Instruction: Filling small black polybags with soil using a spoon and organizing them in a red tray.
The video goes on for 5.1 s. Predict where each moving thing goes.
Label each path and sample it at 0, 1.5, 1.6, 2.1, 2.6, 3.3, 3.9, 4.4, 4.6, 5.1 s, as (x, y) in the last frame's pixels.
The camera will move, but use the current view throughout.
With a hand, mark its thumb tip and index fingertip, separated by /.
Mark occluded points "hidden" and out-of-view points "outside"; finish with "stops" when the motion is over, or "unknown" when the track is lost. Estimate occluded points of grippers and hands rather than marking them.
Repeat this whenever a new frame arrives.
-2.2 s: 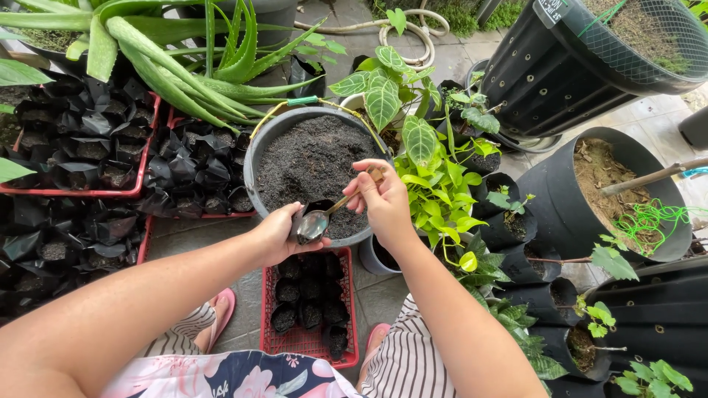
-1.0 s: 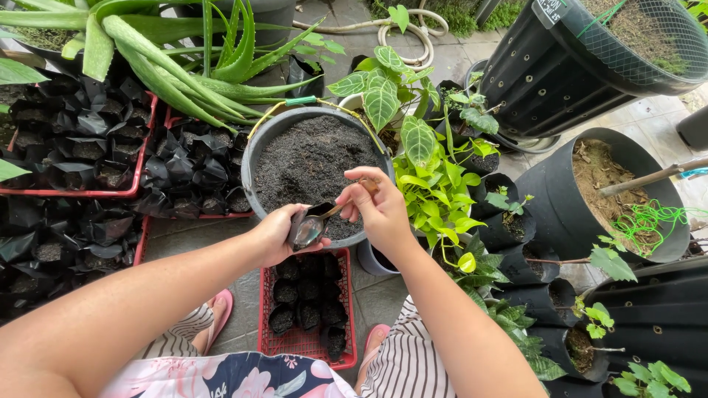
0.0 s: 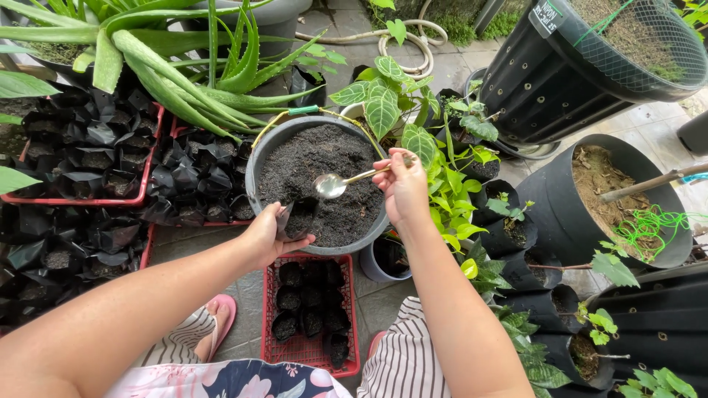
metal spoon: (356, 178) (321, 209) (323, 208) (328, 204) (333, 208) (362, 192) hidden hidden hidden hidden
small black polybag: (297, 220) (305, 217) (308, 215) (309, 219) (309, 221) (296, 215) (302, 213) (302, 211) (311, 225) (312, 235)
left hand: (277, 204)/(292, 211) (286, 194)/(305, 193) (289, 196)/(308, 194) (289, 199)/(308, 197) (290, 197)/(309, 199) (266, 184)/(297, 204) (269, 181)/(303, 197) (282, 178)/(303, 188) (302, 188)/(315, 207) (298, 223)/(300, 216)
right hand: (399, 151)/(396, 149) (333, 217)/(320, 208) (336, 211)/(323, 202) (348, 220)/(334, 216) (354, 216)/(340, 209) (372, 182)/(365, 181) (319, 226)/(313, 211) (321, 220)/(322, 227) (324, 219)/(327, 228) (327, 238)/(329, 238)

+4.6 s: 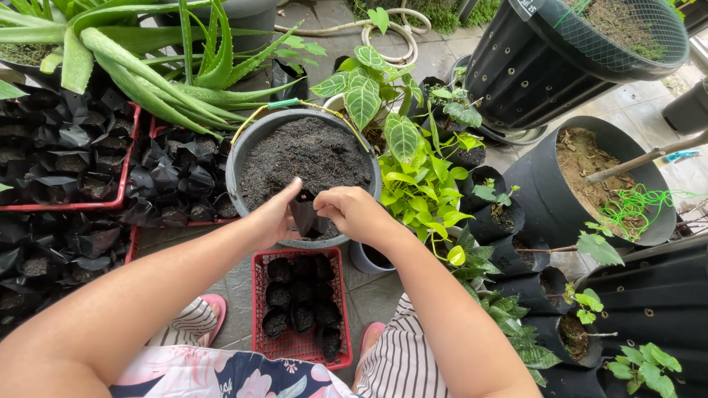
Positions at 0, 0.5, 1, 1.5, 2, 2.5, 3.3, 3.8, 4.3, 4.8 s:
metal spoon: hidden hidden (388, 228) (389, 229) (390, 226) (394, 223) (408, 235) (397, 235) (396, 237) hidden
small black polybag: (306, 214) (308, 228) (306, 236) (307, 234) (308, 234) (334, 245) (380, 296) (330, 316) stops
left hand: (296, 179)/(310, 197) (294, 213)/(295, 207) (292, 217)/(301, 218) (290, 218)/(302, 212) (287, 220)/(295, 216) (289, 225)/(299, 219) (301, 285)/(313, 274) (300, 329)/(305, 315) (311, 325)/(311, 311) (316, 320)/(315, 317)
right hand: (319, 207)/(322, 216) (323, 226)/(325, 226) (327, 249)/(324, 244) (327, 239)/(329, 235) (327, 240)/(326, 235) (331, 242)/(327, 238) (352, 272)/(345, 265) (388, 241)/(381, 235) (388, 242)/(381, 237) (387, 227)/(379, 226)

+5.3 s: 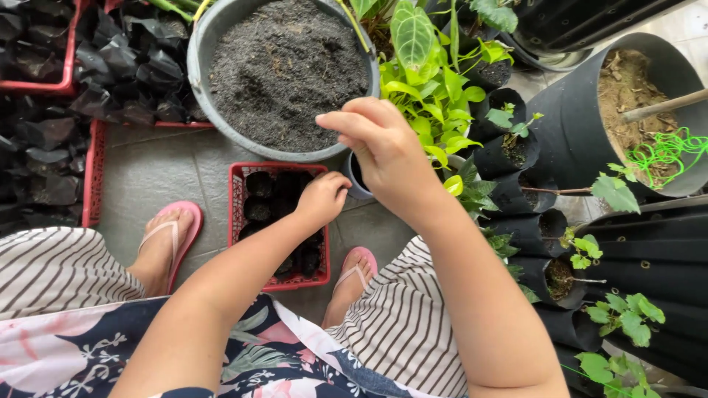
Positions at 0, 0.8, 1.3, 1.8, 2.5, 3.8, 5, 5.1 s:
metal spoon: hidden hidden (313, 106) (328, 89) (338, 88) hidden hidden hidden
small black polybag: hidden hidden hidden hidden hidden (280, 133) (282, 137) (266, 136)
left hand: (346, 190)/(349, 187) (372, 173)/(365, 175) (347, 214)/(340, 217) (343, 221)/(337, 225) (384, 172)/(381, 176) (258, 108)/(263, 103) (248, 123)/(253, 140) (245, 122)/(256, 132)
right hand: (342, 129)/(318, 119) (322, 113)/(297, 107) (312, 128)/(290, 118) (349, 103)/(322, 93) (366, 79)/(343, 69) (310, 129)/(308, 136) (307, 127)/(294, 116) (305, 128)/(289, 126)

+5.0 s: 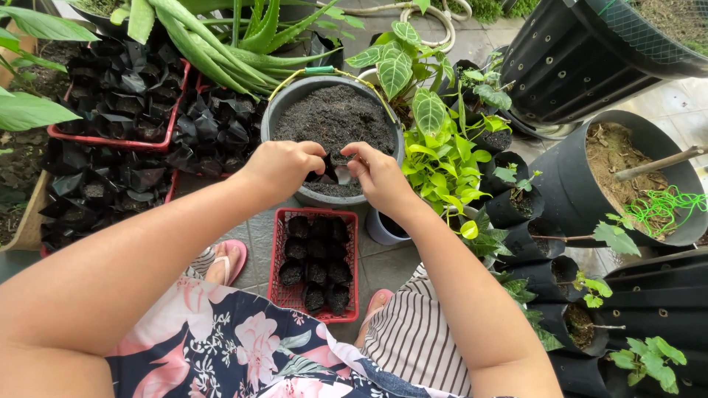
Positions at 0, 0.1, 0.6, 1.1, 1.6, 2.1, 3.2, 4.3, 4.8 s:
metal spoon: hidden hidden (387, 185) (391, 188) (382, 194) (382, 211) (384, 213) (400, 197) hidden
small black polybag: (333, 169) (321, 168) (316, 177) (314, 190) (314, 215) (307, 227) (306, 224) (329, 196) (319, 159)
left hand: (309, 160)/(312, 172) (306, 160)/(313, 167) (307, 165)/(316, 158) (303, 181)/(308, 176) (278, 230)/(300, 229) (277, 232)/(278, 234) (274, 231)/(277, 224) (328, 215)/(322, 199) (292, 139)/(313, 148)
right hand: (352, 162)/(343, 154) (350, 162)/(339, 161) (340, 181)/(316, 176) (325, 201)/(325, 202) (321, 231)/(322, 230) (323, 241)/(327, 240) (322, 247)/(323, 240) (331, 214)/(340, 212) (315, 178)/(328, 185)

